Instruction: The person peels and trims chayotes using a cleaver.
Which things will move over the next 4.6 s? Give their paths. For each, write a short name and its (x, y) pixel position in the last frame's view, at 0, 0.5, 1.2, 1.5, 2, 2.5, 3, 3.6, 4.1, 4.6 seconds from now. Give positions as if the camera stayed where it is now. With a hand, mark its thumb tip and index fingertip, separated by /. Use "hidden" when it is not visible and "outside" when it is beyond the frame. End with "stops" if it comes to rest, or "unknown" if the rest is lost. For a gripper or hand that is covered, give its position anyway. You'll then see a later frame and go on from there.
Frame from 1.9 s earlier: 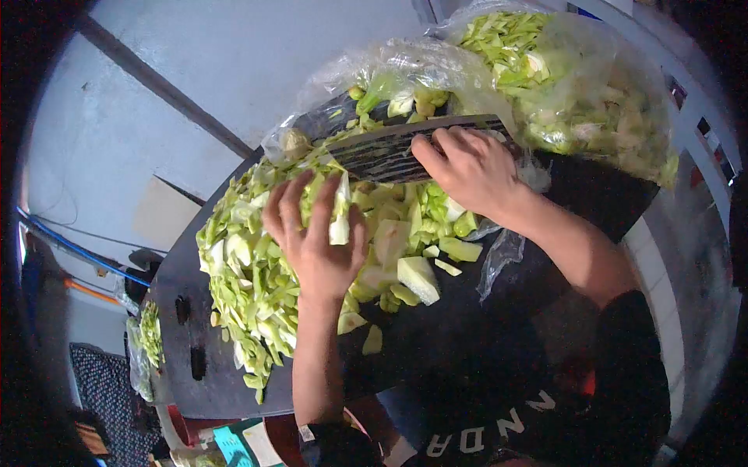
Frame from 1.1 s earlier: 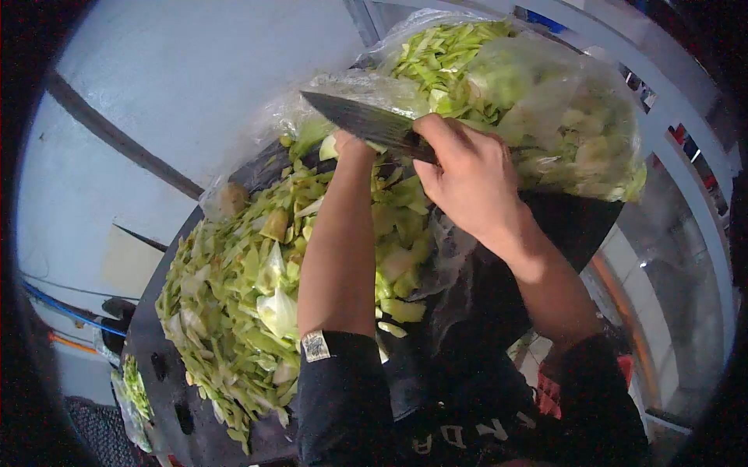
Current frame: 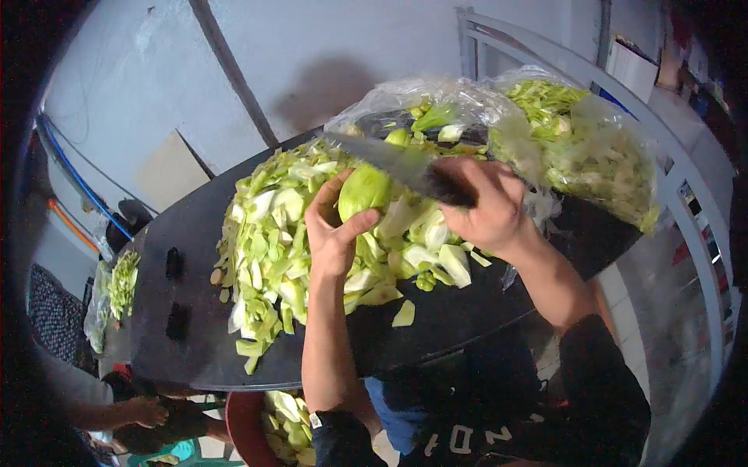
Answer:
large dark patterned cleaver: (403, 167) (435, 159) (436, 145) (415, 176) (399, 213) (414, 169) (402, 171) (391, 197) (406, 165) (381, 242)
pear-shaped green chayote: (366, 189) (362, 182) (363, 184) (360, 189) (354, 194) (347, 194) (348, 196) (344, 190) (344, 184) (345, 203)
left hand: (378, 213)/(355, 172) (362, 212)/(350, 175) (329, 195)/(352, 180) (359, 194)/(352, 175) (360, 200)/(333, 192) (343, 195)/(334, 180) (353, 195)/(339, 182) (317, 203)/(342, 178) (304, 204)/(333, 175) (305, 194)/(343, 181)
right hand: (433, 192)/(438, 168) (444, 170)/(450, 165) (455, 168)/(467, 166) (441, 196)/(444, 187) (426, 220)/(426, 215) (441, 189)/(438, 179) (437, 196)/(432, 182) (419, 222)/(419, 202) (430, 196)/(431, 181) (407, 247)/(400, 237)

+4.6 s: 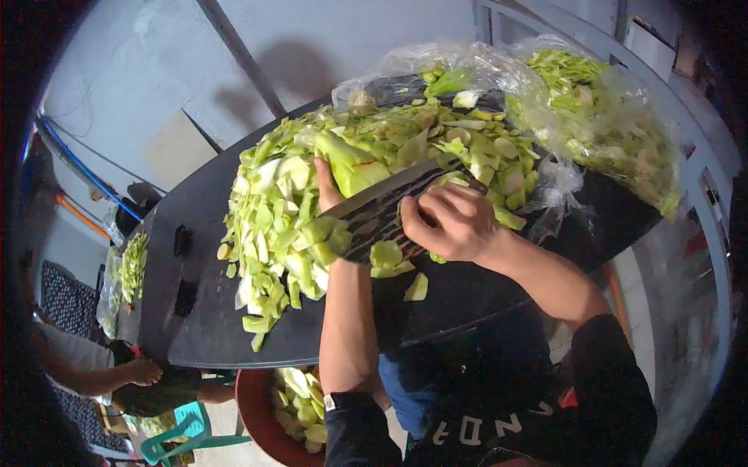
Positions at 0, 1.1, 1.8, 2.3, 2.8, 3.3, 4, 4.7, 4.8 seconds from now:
large dark patterned cleaver: (392, 210) (401, 153) (410, 158) (413, 145) (396, 213) (404, 193) (409, 176) (392, 209) (393, 206)
pear-shaped green chayote: (353, 168) (382, 188) (387, 187) (376, 173) (368, 177) (368, 165) (380, 187) (366, 178) (365, 179)
left hand: (309, 161)/(350, 145) (345, 154)/(385, 159) (357, 153)/(400, 165) (342, 152)/(388, 149) (330, 161)/(360, 154) (333, 156)/(367, 143) (348, 160)/(389, 158) (330, 166)/(359, 155) (330, 169)/(356, 162)
right hand: (420, 215)/(412, 204) (432, 165)/(428, 156) (451, 168)/(445, 159) (450, 168)/(444, 155) (428, 215)/(417, 208) (436, 197)/(429, 188) (445, 190)/(432, 172) (423, 213)/(416, 206) (424, 211)/(416, 204)

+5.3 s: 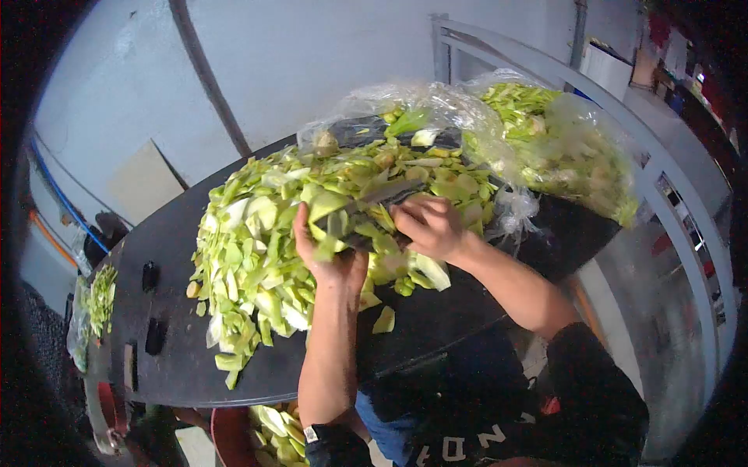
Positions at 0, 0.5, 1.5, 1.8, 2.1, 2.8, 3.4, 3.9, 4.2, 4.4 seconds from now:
large dark patterned cleaver: (372, 217) (368, 228) (378, 175) (361, 222) (351, 240) (354, 238) (372, 192) (357, 233) (352, 249) (367, 199)
left hand: (298, 207)/(327, 191) (308, 203)/(333, 194) (315, 203)/(349, 185) (292, 216)/(317, 194) (300, 221)/(325, 200) (291, 212)/(319, 192) (306, 204)/(337, 190) (301, 204)/(327, 193) (297, 208)/(330, 194) (294, 205)/(314, 193)
right hand: (398, 220)/(396, 210) (400, 241)/(399, 231) (405, 196)/(402, 182) (395, 227)/(390, 219) (387, 244)/(380, 234) (388, 239)/(389, 235) (405, 211)/(402, 196) (388, 236)/(386, 230) (385, 249)/(380, 240) (402, 211)/(399, 207)

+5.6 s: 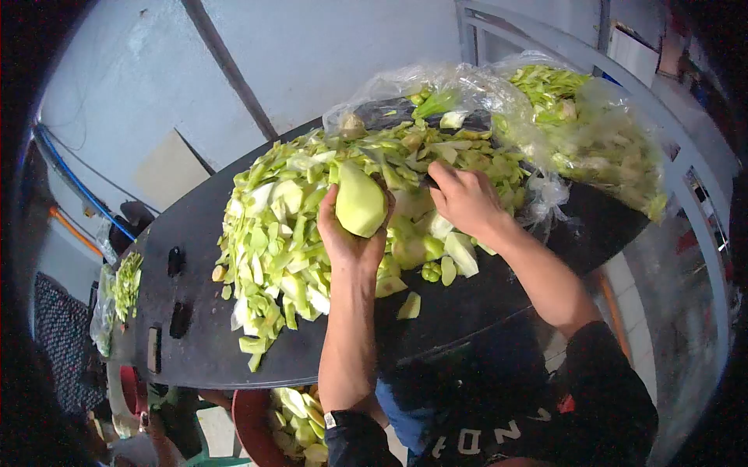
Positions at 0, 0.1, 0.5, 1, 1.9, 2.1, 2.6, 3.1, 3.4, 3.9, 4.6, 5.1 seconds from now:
large dark patterned cleaver: (409, 170) (396, 182) (379, 226) (400, 183) (389, 195) (379, 224) (391, 201) (391, 204) (403, 182) (394, 185) (394, 201) (399, 192)
pear-shaped green chayote: (360, 201) (351, 203) (352, 202) (350, 203) (344, 204) (344, 202) (347, 202) (357, 201) (367, 208) (348, 204) (349, 209) (365, 209)
left hand: (328, 187)/(353, 172) (323, 192)/(346, 175) (320, 199)/(352, 182) (319, 188)/(342, 176) (307, 194)/(342, 175) (308, 200)/(343, 184) (317, 187)/(345, 174) (328, 186)/(355, 172) (339, 180)/(371, 171) (315, 189)/(341, 178) (317, 190)/(344, 174) (330, 189)/(359, 172)
right hand: (440, 189)/(437, 176) (432, 202)/(428, 189) (413, 229)/(405, 221) (429, 205)/(426, 188) (425, 211)/(418, 195) (410, 226)/(405, 215) (426, 208)/(422, 202) (423, 214)/(419, 203) (434, 196)/(431, 184) (434, 200)/(425, 186) (423, 207)/(421, 202) (432, 208)/(424, 194)

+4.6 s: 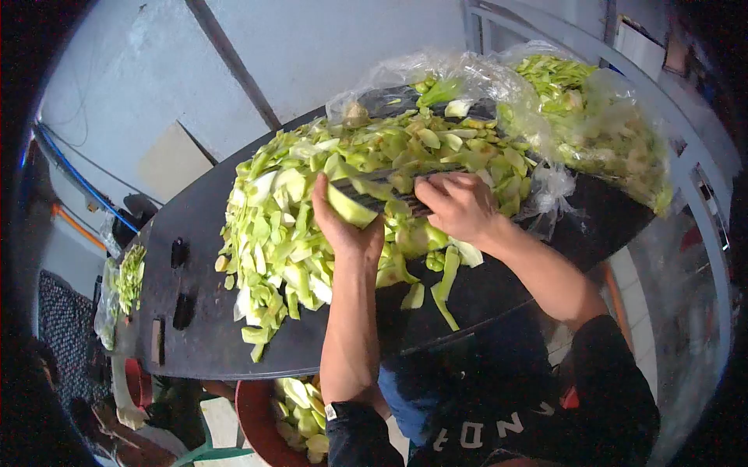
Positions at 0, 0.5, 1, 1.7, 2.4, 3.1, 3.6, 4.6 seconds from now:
large dark patterned cleaver: (397, 189) (403, 179) (402, 173) (392, 207) (387, 207) (405, 170) (400, 185) (395, 191)
pear-shaped green chayote: (352, 197) (368, 196) (369, 197) (348, 193) (346, 188) (362, 198) (361, 200) (346, 194)
left hand: (320, 178)/(347, 161) (332, 177)/(362, 159) (338, 174)/(367, 161) (317, 186)/(345, 168) (310, 187)/(338, 167) (328, 176)/(354, 163) (330, 175)/(361, 160) (315, 180)/(342, 162)
right hand: (427, 195)/(426, 190) (436, 196)/(429, 182) (434, 193)/(432, 178) (422, 207)/(416, 200) (422, 204)/(416, 200) (435, 188)/(433, 174) (432, 198)/(424, 181) (427, 197)/(419, 188)

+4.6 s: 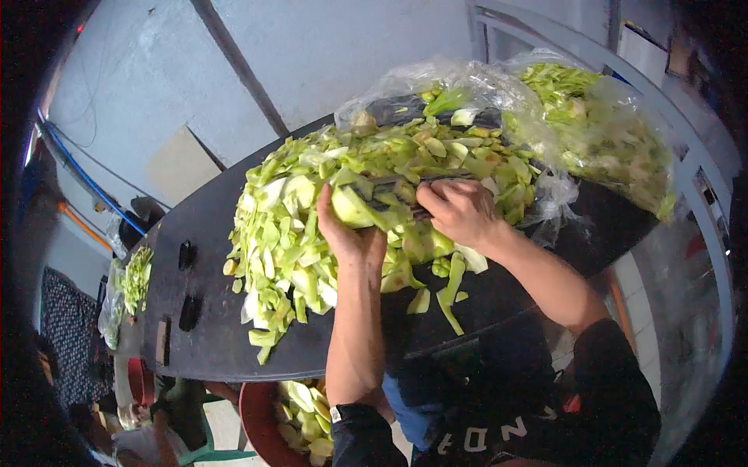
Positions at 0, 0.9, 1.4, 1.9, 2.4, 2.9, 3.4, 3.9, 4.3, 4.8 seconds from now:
large dark patterned cleaver: (402, 198) (416, 167) (401, 198) (425, 156) (398, 193) (415, 162) (393, 215) (403, 195) (413, 179) (431, 149)
pear-shaped green chayote: (355, 201) (375, 195) (362, 194) (369, 195) (360, 197) (369, 196) (360, 192) (367, 197) (369, 199) (361, 194)
left hand: (325, 187)/(351, 170) (351, 181)/(375, 166) (335, 180)/(359, 166) (343, 180)/(369, 166) (335, 184)/(359, 171) (348, 181)/(375, 167) (336, 186)/(362, 171) (340, 182)/(364, 171) (374, 187)/(361, 173) (341, 181)/(350, 168)
right hand: (433, 205)/(426, 196) (449, 184)/(447, 173) (432, 202)/(426, 196) (459, 178)/(455, 165) (431, 205)/(426, 195) (446, 182)/(441, 174) (426, 212)/(421, 203) (436, 202)/(427, 189) (440, 195)/(440, 176) (458, 167)/(460, 155)

